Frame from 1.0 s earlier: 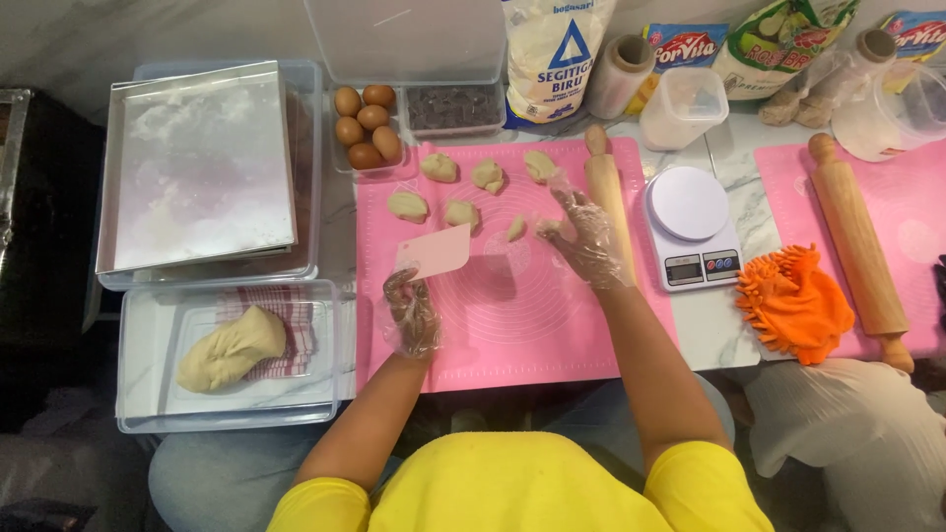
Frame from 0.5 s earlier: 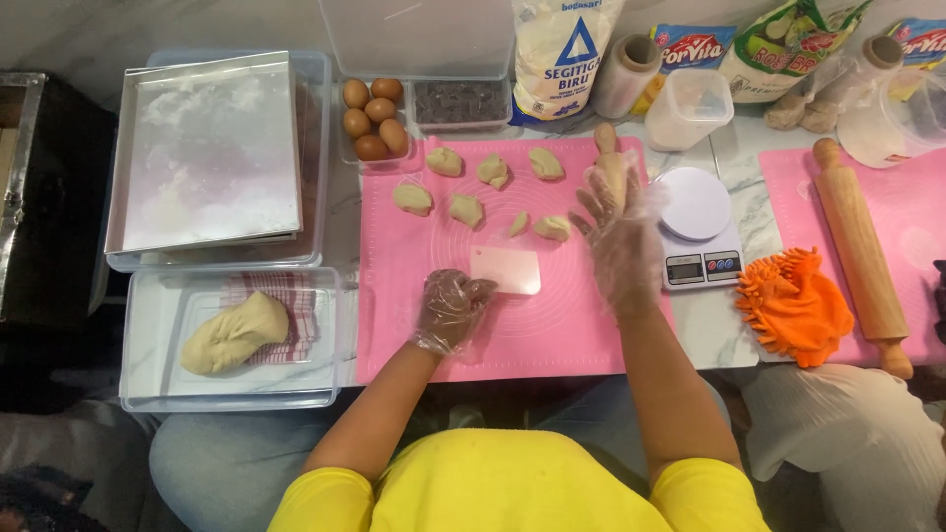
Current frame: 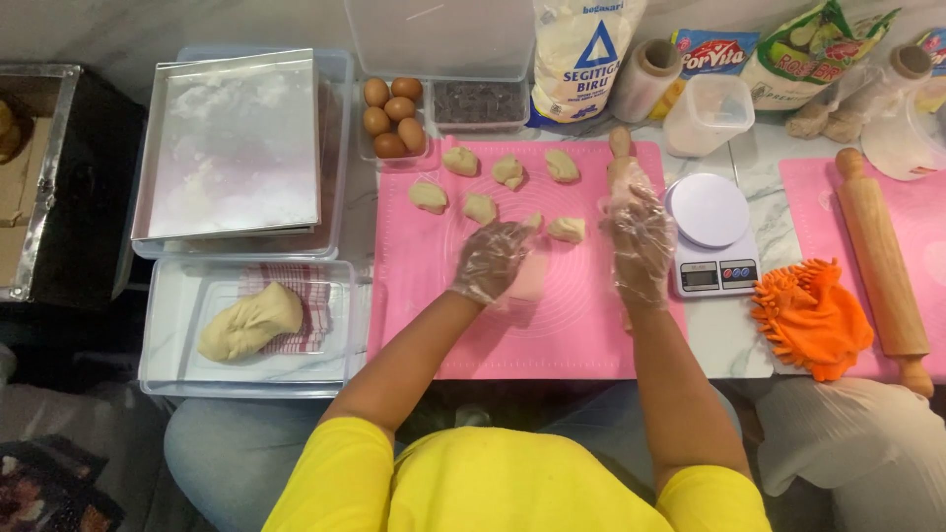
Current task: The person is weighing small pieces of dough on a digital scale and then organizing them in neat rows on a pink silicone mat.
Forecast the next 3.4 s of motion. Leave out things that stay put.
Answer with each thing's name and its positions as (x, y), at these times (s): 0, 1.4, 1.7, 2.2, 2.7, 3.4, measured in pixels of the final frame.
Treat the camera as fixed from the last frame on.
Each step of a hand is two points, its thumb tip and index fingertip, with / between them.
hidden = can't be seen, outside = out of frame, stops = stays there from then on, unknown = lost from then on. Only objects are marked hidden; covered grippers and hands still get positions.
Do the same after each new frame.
small sliver of dough: (532, 223) (308, 327) stops
left hand: (532, 247)/(534, 229) (465, 333)/(445, 290) (548, 354)/(550, 320) (547, 363)/(559, 360) (558, 365)/(567, 355) (564, 397)/(568, 390)
right hand: (611, 213)/(630, 179) (591, 227)/(632, 192) (544, 247)/(602, 217) (633, 254)/(623, 205) (637, 259)/(609, 207) (576, 242)/(549, 210)

